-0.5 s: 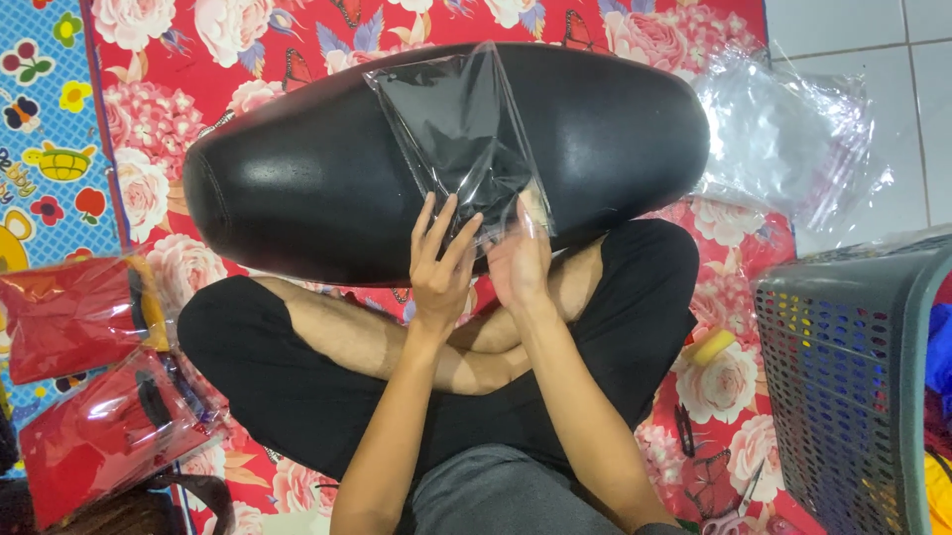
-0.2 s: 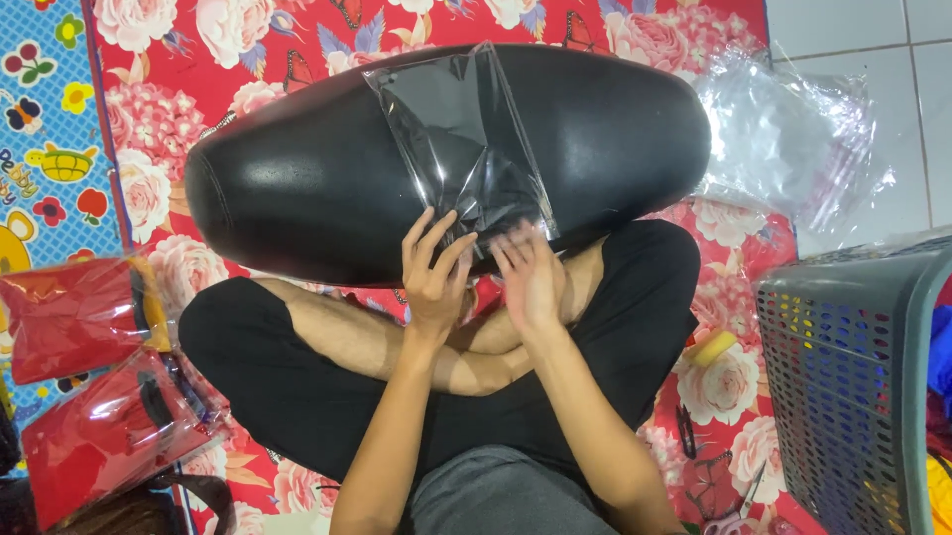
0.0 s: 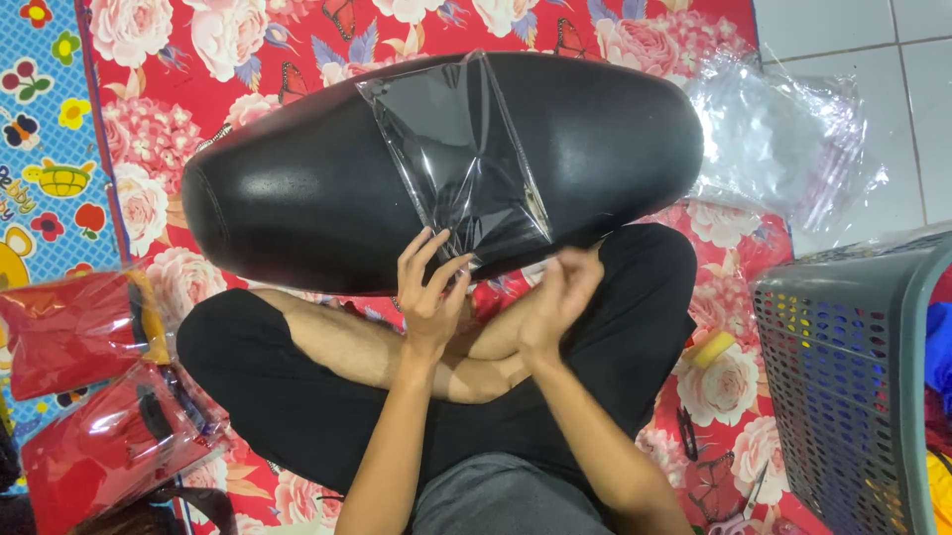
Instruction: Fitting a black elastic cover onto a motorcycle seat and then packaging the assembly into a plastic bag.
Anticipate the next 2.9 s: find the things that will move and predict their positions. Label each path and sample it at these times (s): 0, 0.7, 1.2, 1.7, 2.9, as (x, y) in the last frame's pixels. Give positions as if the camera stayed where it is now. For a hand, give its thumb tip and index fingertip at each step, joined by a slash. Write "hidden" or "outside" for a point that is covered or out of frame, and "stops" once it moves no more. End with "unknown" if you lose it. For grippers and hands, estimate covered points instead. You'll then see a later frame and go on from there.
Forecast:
left hand: (464, 260)/(467, 255) (462, 269)/(464, 268) (487, 138)/(497, 101) (492, 126)/(493, 93) (444, 201)/(437, 208)
right hand: (548, 255)/(556, 254) (408, 196)/(399, 136) (418, 193)/(420, 129) (417, 197)/(421, 135) (482, 195)/(503, 182)

